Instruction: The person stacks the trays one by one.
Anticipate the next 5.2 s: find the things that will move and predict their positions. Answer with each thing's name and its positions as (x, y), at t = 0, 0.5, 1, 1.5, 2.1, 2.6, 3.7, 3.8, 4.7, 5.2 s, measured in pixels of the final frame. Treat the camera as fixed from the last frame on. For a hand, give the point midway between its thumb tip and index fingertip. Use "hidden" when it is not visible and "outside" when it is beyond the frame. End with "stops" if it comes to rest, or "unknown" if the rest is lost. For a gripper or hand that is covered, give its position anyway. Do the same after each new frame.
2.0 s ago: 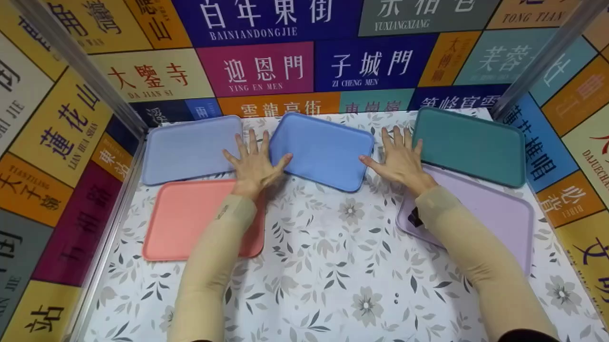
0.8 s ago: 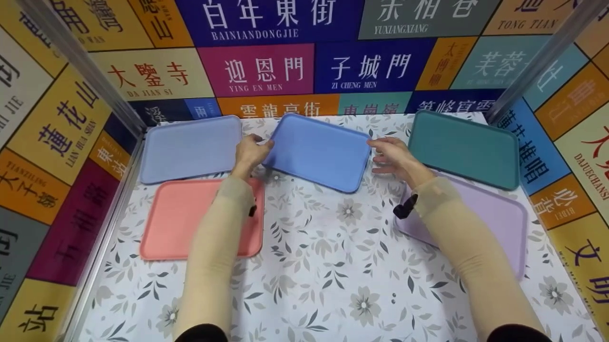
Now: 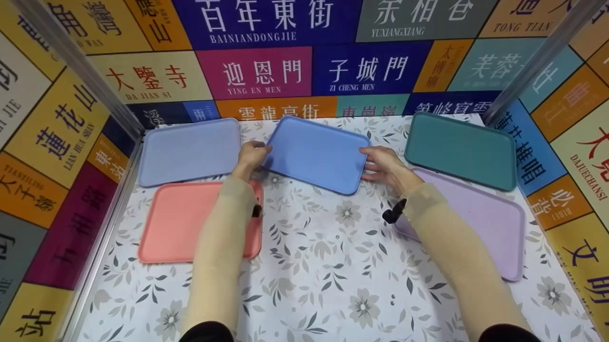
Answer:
medium blue tray: (316, 156) (317, 153) (316, 150) (319, 143) (312, 144) (314, 144) (317, 143) (318, 144) (322, 151) (319, 154)
left hand: (274, 142) (271, 143) (270, 146) (270, 142) (297, 158) (300, 159) (288, 150) (288, 148) (286, 142) (286, 142)
right hand: (370, 145) (372, 147) (373, 150) (375, 147) (370, 146) (370, 149) (376, 134) (374, 133) (362, 139) (359, 144)

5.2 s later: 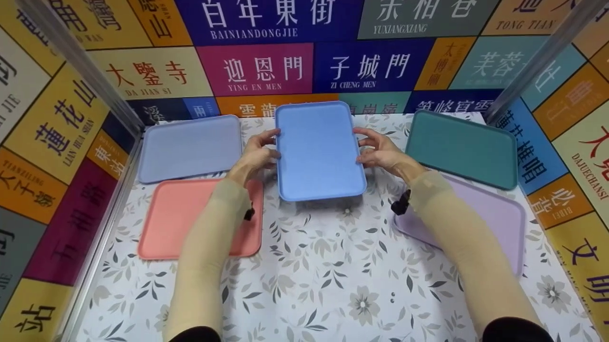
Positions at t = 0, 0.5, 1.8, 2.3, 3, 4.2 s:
left hand: (286, 139) (288, 143) (287, 145) (287, 148) (270, 150) (208, 179)
right hand: (360, 142) (357, 150) (354, 153) (354, 153) (348, 154) (301, 180)

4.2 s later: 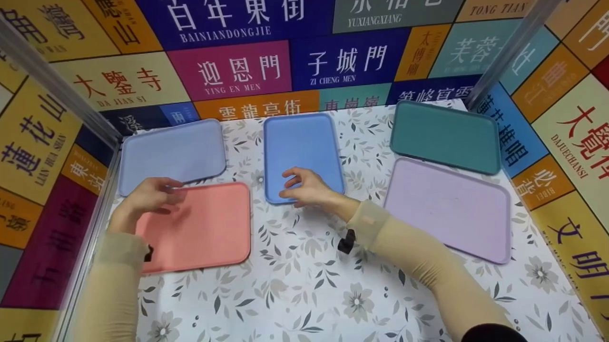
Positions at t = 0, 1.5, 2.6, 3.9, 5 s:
pink tray: (193, 227) (191, 228) (194, 210) (218, 178) (228, 139)
left hand: (191, 187) (145, 213) (145, 200) (163, 168) (182, 153)
right hand: (287, 181) (250, 206) (256, 188) (280, 155) (290, 137)

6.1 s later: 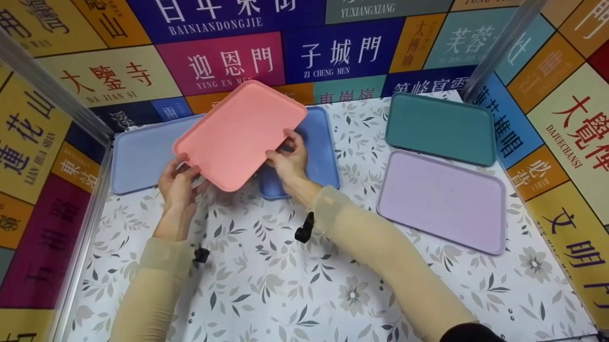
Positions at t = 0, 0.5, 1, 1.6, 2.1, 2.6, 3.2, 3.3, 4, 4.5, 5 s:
pink tray: (241, 135) (246, 142) (239, 152) (241, 157) (252, 152) (274, 144) (297, 144) (299, 146) (299, 149) stops
left hand: (201, 156) (193, 149) (204, 138) (212, 148) (222, 144) (242, 139) (266, 144) (267, 146) stops
right hand: (280, 138) (288, 140) (285, 146) (287, 145) (299, 138) (319, 131) (337, 129) (337, 130) (336, 136) (336, 140) (337, 144)

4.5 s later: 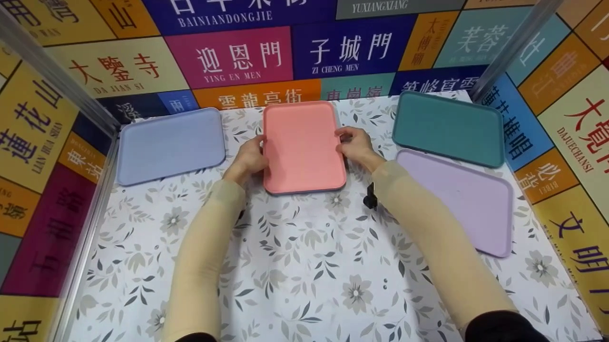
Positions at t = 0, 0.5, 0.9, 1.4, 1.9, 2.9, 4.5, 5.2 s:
lilac tray: (456, 199) (456, 199) (456, 199) (456, 199) (456, 199) (456, 199) (435, 190) (436, 176)
left hand: (274, 142) (274, 144) (280, 143) (295, 136) (321, 141) (377, 153) (394, 169) (399, 151)
right hand: (343, 137) (343, 142) (350, 145) (372, 144) (404, 148) (489, 166) (505, 194) (508, 175)

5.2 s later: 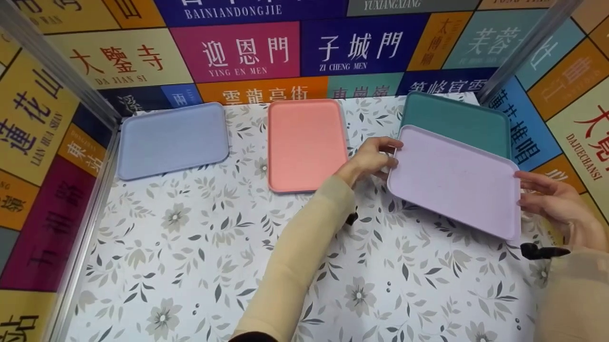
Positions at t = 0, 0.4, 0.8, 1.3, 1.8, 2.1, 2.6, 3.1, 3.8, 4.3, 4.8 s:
lilac tray: (454, 183) (454, 173) (447, 143) (443, 127) (440, 124) (440, 124) (432, 134) (406, 156) (386, 164) (357, 153) (324, 143)
left hand: (406, 152) (401, 144) (394, 131) (390, 125) (389, 125) (391, 126) (375, 120) (371, 124) (351, 139) (323, 136) (292, 132)
right hand: (515, 180) (519, 171) (526, 160) (495, 142) (477, 142) (477, 142) (479, 142) (460, 145) (435, 144) (402, 134) (366, 125)

